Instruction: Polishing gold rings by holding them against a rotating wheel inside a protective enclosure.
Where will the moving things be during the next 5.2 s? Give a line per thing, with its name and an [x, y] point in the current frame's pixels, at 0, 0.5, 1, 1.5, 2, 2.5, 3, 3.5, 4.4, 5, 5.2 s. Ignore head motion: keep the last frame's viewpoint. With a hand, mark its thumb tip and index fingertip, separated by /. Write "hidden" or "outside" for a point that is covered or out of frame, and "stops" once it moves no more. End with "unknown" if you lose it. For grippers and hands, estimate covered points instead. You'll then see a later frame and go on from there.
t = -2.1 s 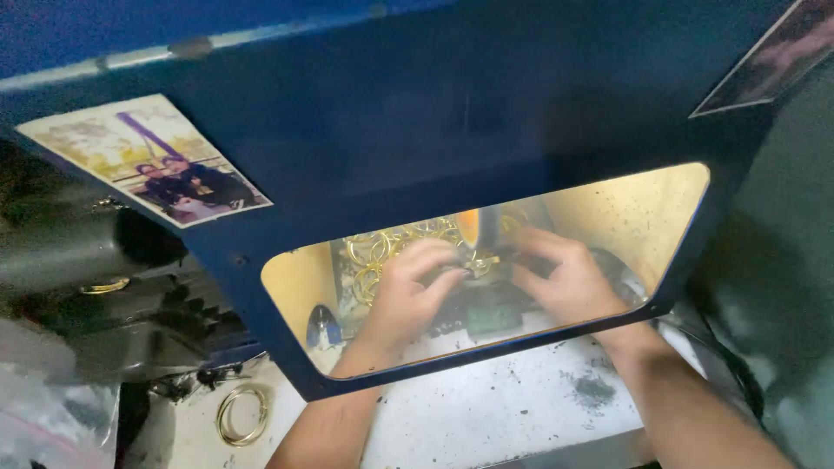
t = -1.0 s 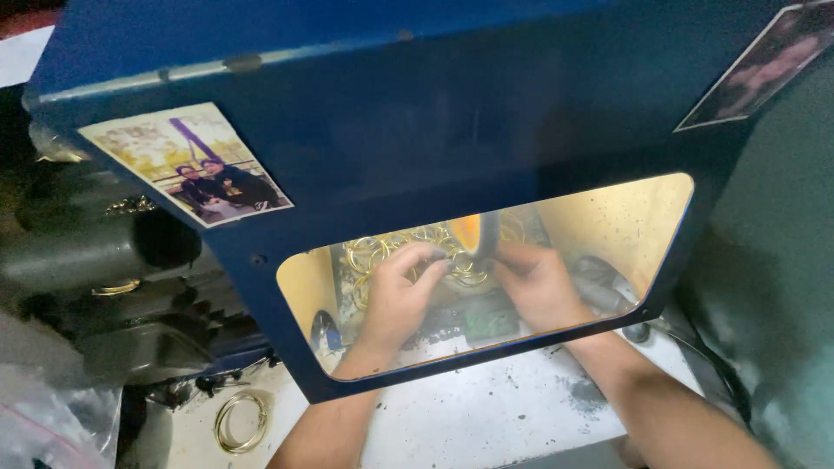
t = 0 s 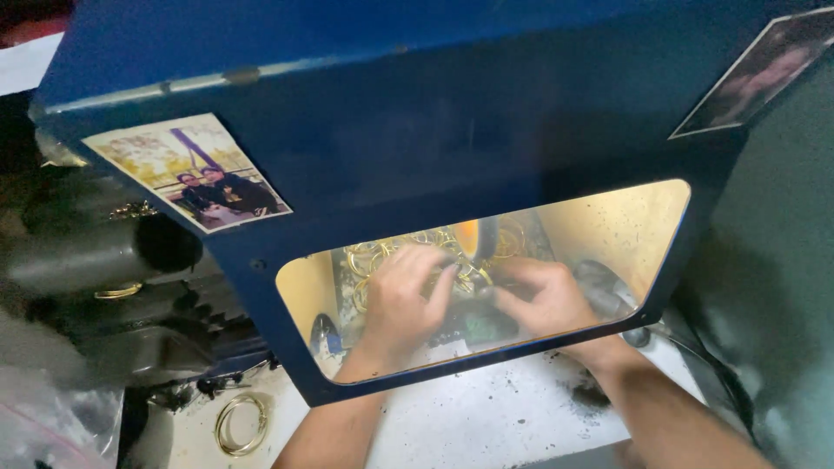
gold bangle: [474, 275] [479, 279] [485, 285] [480, 286] [481, 285] [479, 285] [483, 286] [483, 285] [511, 361] [505, 385] [498, 386]
left hand: [457, 267]/[457, 263] [469, 266]/[466, 270] [474, 275]/[467, 268] [467, 267]/[460, 263] [467, 267]/[457, 264] [467, 267]/[460, 263] [470, 268]/[461, 264] [469, 270]/[462, 262] [498, 379]/[493, 321] [505, 374]/[505, 330] [504, 375]/[495, 323]
right hand: [483, 289]/[477, 271] [479, 302]/[474, 278] [505, 298]/[479, 284] [505, 301]/[481, 283] [504, 304]/[481, 285] [508, 304]/[484, 277] [501, 306]/[479, 281] [497, 313]/[476, 289] [544, 374]/[548, 374] [529, 398]/[493, 396] [528, 407]/[503, 402]

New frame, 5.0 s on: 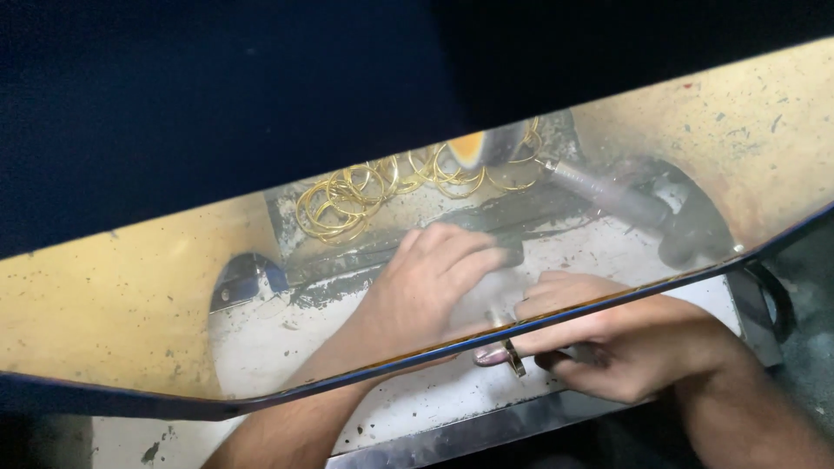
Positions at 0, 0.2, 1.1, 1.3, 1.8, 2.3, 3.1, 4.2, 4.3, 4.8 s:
gold bangle: [507, 343] [497, 341] [504, 347] [502, 340] [504, 328] [502, 337] [504, 319] [469, 176] [465, 175] [462, 190]
left hand: [508, 328]/[507, 260] [504, 325]/[493, 251] [507, 355]/[521, 275] [497, 323]/[511, 264] [504, 324]/[510, 262] [497, 317]/[504, 256] [486, 293]/[479, 232] [448, 168]/[453, 155] [445, 170]/[444, 154] [441, 203]/[444, 197]
right hand: [540, 363]/[491, 361] [538, 373]/[504, 365] [541, 342]/[517, 342] [540, 335]/[560, 339] [532, 328]/[512, 335] [517, 377]/[516, 350] [511, 359]/[500, 352] [498, 166]/[488, 145] [483, 166]/[473, 142] [483, 185]/[491, 144]

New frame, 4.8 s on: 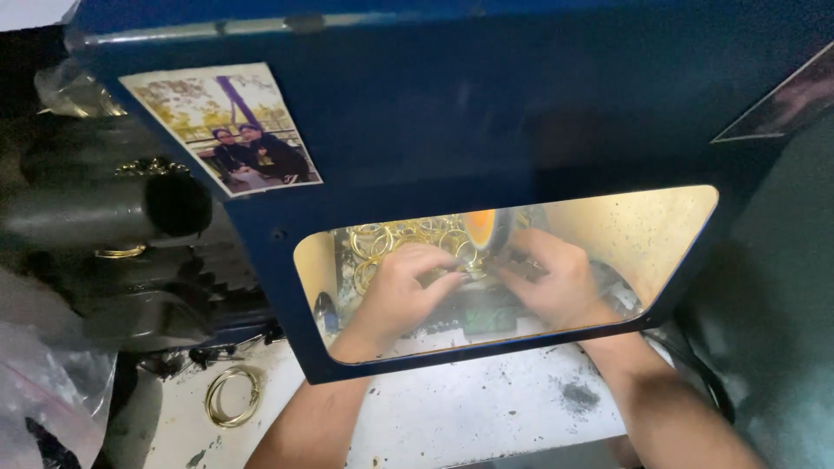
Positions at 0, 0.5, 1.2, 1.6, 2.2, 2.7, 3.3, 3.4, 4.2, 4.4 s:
gold bangle: [474, 267] [474, 271] [474, 273] [473, 272] [470, 270] [460, 283] [461, 291] stops
left hand: [461, 273]/[463, 270] [459, 270]/[464, 264] [473, 281]/[470, 275] [474, 280]/[471, 276] [472, 274]/[472, 269] [457, 261]/[463, 257] [463, 269]/[474, 277] [467, 271]/[477, 280] [471, 283]/[479, 294] [471, 279]/[480, 290]
right hand: [488, 266]/[495, 241] [478, 271]/[487, 271] [473, 261]/[483, 263] [473, 261]/[485, 258] [471, 262]/[480, 257] [480, 290]/[477, 259] [481, 292]/[482, 273] [479, 295]/[480, 275] [474, 301]/[490, 287] [473, 301]/[489, 285]

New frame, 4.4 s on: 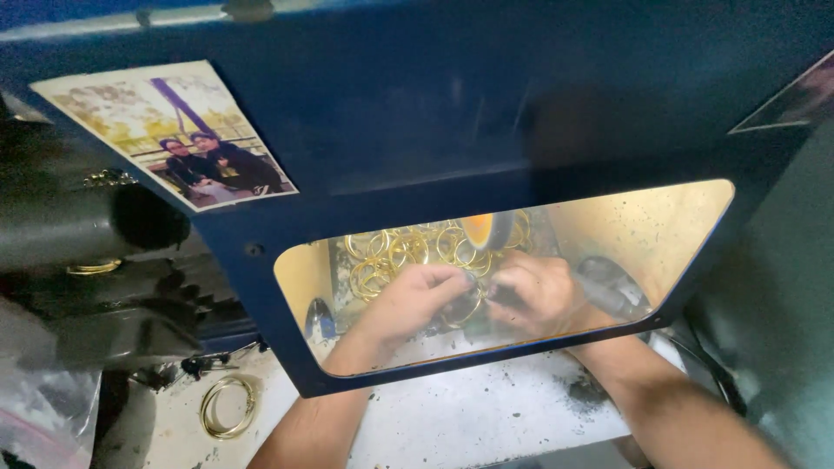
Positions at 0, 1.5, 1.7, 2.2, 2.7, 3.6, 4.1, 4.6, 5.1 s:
gold bangle: [461, 298] [465, 269] [466, 270] [469, 266] [475, 273] [467, 273] [467, 274] [469, 262] [467, 262]
left hand: [470, 279]/[480, 290] [456, 273]/[459, 263] [455, 274]/[462, 268] [457, 274]/[465, 264] [467, 281]/[471, 271] [465, 280]/[468, 270] [465, 290]/[464, 275] [455, 254]/[466, 254] [456, 256]/[465, 252]
right hand: [472, 303]/[488, 285] [472, 280]/[473, 264] [466, 278]/[472, 274] [464, 281]/[474, 279] [474, 281]/[473, 264] [483, 282]/[479, 271] [478, 282]/[471, 270] [471, 257]/[463, 251] [475, 260]/[470, 256]

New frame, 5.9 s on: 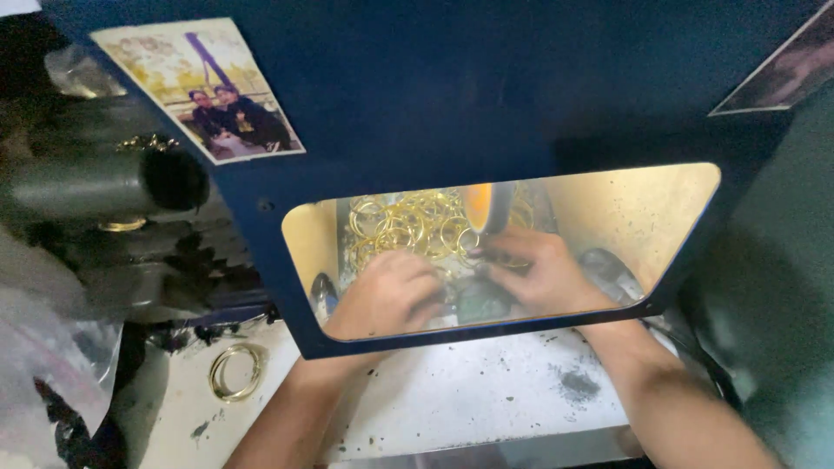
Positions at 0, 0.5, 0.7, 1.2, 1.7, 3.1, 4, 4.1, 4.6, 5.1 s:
gold bangle: [440, 289] [212, 384] [211, 380] [233, 367] [215, 361] stops
gold bangle: hidden [476, 247] [476, 247] [476, 247] [478, 246] [485, 256] [487, 257] [484, 259] [481, 270] [366, 389]
green polishing compound block: [483, 310] [483, 310] [483, 310] [477, 309] [488, 334] stops
left hand: [443, 304]/[439, 292] [255, 414]/[219, 402] [235, 404]/[231, 396] [250, 401]/[224, 381] [411, 351]/[409, 333] [466, 276]/[467, 244] [473, 255]/[480, 240] [471, 257]/[481, 242] [464, 286]/[479, 274] [369, 429]/[371, 412]
right hand: [482, 268]/[476, 250] [488, 266]/[479, 252] [487, 269]/[480, 256] [487, 306]/[476, 291] [484, 271]/[475, 246] [511, 266]/[487, 253] [505, 250]/[487, 242] [506, 255]/[490, 252] [497, 271]/[485, 256] [490, 279]/[478, 271]

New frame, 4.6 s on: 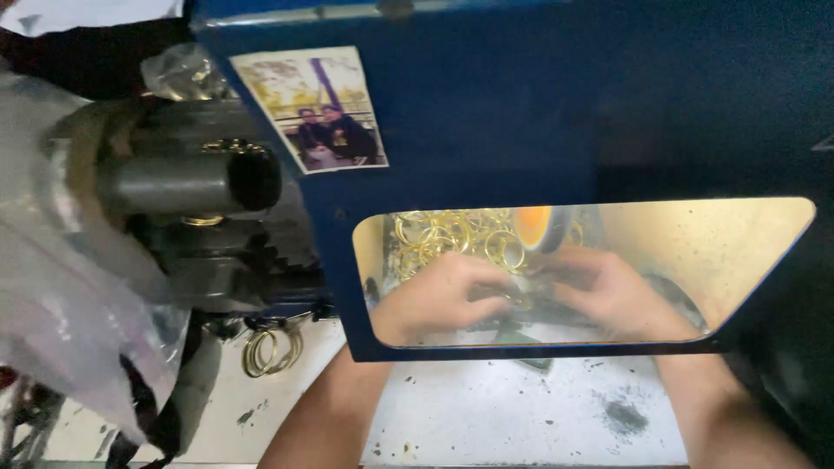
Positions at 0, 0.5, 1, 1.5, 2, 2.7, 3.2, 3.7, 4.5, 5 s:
gold bangle: [524, 287] [404, 396] [468, 404] [569, 376] [437, 455] [29, 453] [75, 417] [75, 417] hidden hidden
gold bangle: hidden [507, 253] [507, 253] [507, 253] [507, 253] [507, 253] [507, 253] [507, 253] [498, 251] [531, 287]
left hand: [507, 301]/[524, 290] [406, 436]/[409, 419] [472, 437]/[468, 431] [510, 397]/[513, 360] outside [39, 465]/[33, 436] [174, 385]/[161, 368] [143, 368]/[172, 376] [487, 267]/[500, 261] [511, 309]/[514, 303]
right hand: [541, 289]/[528, 272] [532, 296]/[520, 287] [529, 330]/[506, 310] [587, 413]/[571, 408] [561, 436]/[546, 415] [558, 440]/[537, 422] [555, 439]/[537, 421] [550, 434]/[536, 418] [555, 420]/[542, 409] [548, 298]/[528, 267]

